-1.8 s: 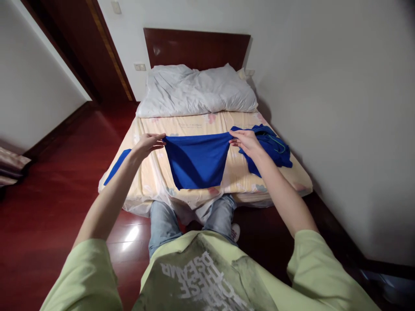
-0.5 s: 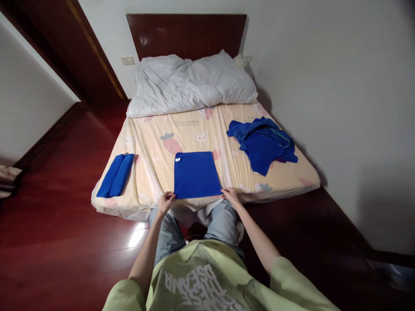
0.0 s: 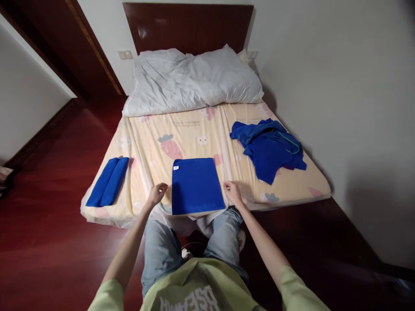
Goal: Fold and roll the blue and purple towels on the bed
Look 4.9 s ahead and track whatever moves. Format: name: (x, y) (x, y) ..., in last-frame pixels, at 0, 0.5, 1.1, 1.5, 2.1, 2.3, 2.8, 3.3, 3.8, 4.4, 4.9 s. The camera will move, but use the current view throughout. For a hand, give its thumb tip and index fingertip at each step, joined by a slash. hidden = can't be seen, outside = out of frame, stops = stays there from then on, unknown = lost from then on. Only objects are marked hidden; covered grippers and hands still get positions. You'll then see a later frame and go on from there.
small square blue towel: (196, 185) (196, 186) (196, 186) (196, 186) (196, 184) (196, 184) (196, 176) stops
left hand: (168, 187)/(168, 187) (175, 161)/(178, 159) (176, 162)/(176, 163) (174, 160)/(175, 162) (175, 161)/(176, 160) (176, 161)/(175, 161) (175, 153)/(176, 151) (186, 159)/(183, 153) (184, 194)/(184, 183) (172, 203)/(181, 194) (171, 204)/(179, 195)
right hand: (224, 185)/(221, 184) (210, 161)/(205, 158) (210, 160)/(207, 160) (210, 158)/(208, 159) (210, 159)/(209, 157) (208, 159)/(210, 158) (211, 151)/(211, 151) (207, 158)/(209, 152) (210, 185)/(207, 176) (218, 199)/(209, 192) (219, 199)/(211, 193)

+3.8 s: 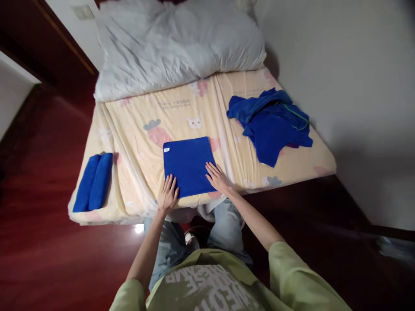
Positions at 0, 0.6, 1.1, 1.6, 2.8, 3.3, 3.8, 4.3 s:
small square blue towel: (189, 167) (189, 167) (189, 167) (192, 175) stops
left hand: (179, 190)/(178, 178) (168, 200)/(176, 189) (166, 201)/(174, 191) (166, 208)/(175, 197) (167, 197)/(168, 196) (167, 195)/(167, 194) stops
right hand: (207, 177)/(204, 167) (217, 189)/(207, 184) (218, 190)/(209, 184) (223, 200)/(213, 193) (221, 188)/(220, 186) (220, 185)/(219, 184) stops

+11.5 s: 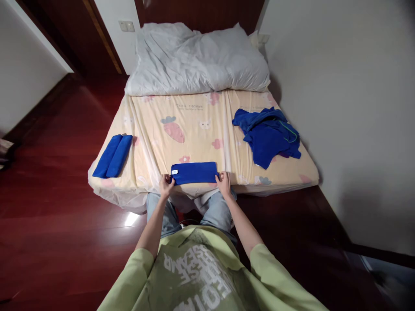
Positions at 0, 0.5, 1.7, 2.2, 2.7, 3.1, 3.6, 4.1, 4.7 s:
small square blue towel: (194, 173) (195, 173) (194, 175) (194, 175) (195, 174) (194, 175) (143, 170) (111, 159) (106, 157)
left hand: (173, 178)/(171, 177) (175, 184)/(176, 175) (171, 174)/(171, 178) (172, 175)/(171, 174) (175, 181)/(179, 174) (172, 180)/(177, 177) (124, 193)/(131, 185) (103, 180)/(107, 172) (107, 178)/(105, 170)
right hand: (217, 175)/(218, 174) (219, 183)/(214, 174) (216, 172)/(216, 177) (215, 173)/(216, 171) (212, 179)/(209, 172) (214, 174)/(210, 172) (160, 150)/(154, 149) (120, 138)/(116, 139) (126, 146)/(115, 139)

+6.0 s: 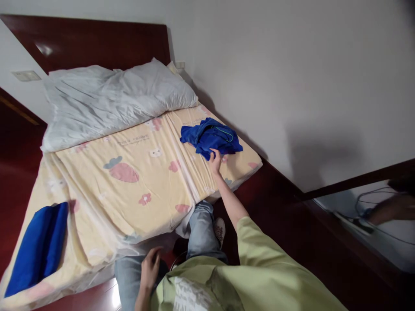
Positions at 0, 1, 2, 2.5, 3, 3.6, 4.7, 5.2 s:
long blue towel: (209, 143) (160, 207) (155, 238) (161, 259) (154, 246) (156, 228) (158, 225) (159, 216)
right hand: (213, 154)/(210, 150) (165, 236)/(156, 229) (201, 195)/(206, 195) (221, 204)/(221, 202) (230, 185)/(229, 183) (234, 176)/(233, 173) (246, 175)/(246, 175) (227, 163)/(226, 162)

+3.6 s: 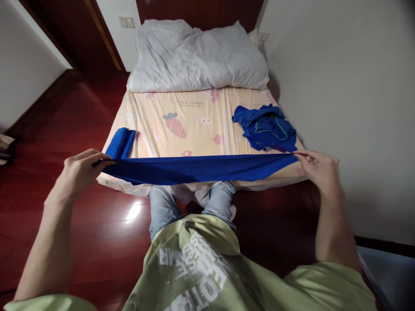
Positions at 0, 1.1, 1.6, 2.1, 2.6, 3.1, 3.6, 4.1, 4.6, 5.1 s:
long blue towel: (200, 168) (206, 165) (202, 163) (206, 120) (200, 156) (201, 159) (197, 163) (196, 161) (196, 157) (197, 155)
left hand: (112, 160)/(113, 160) (101, 156)/(101, 153) (125, 134)/(124, 137) (125, 114)/(125, 111) (150, 175)/(153, 174) (149, 170)/(149, 171) (153, 142)/(153, 140) (150, 136)/(149, 137) (161, 139)/(158, 134) (162, 153)/(158, 146)
right hand: (296, 154)/(294, 153) (309, 160)/(309, 160) (285, 145)/(285, 144) (283, 127)/(281, 124) (252, 169)/(250, 169) (256, 167)/(254, 166) (243, 142)/(242, 140) (242, 138)/(243, 140) (233, 137)/(235, 133) (231, 152)/(232, 145)

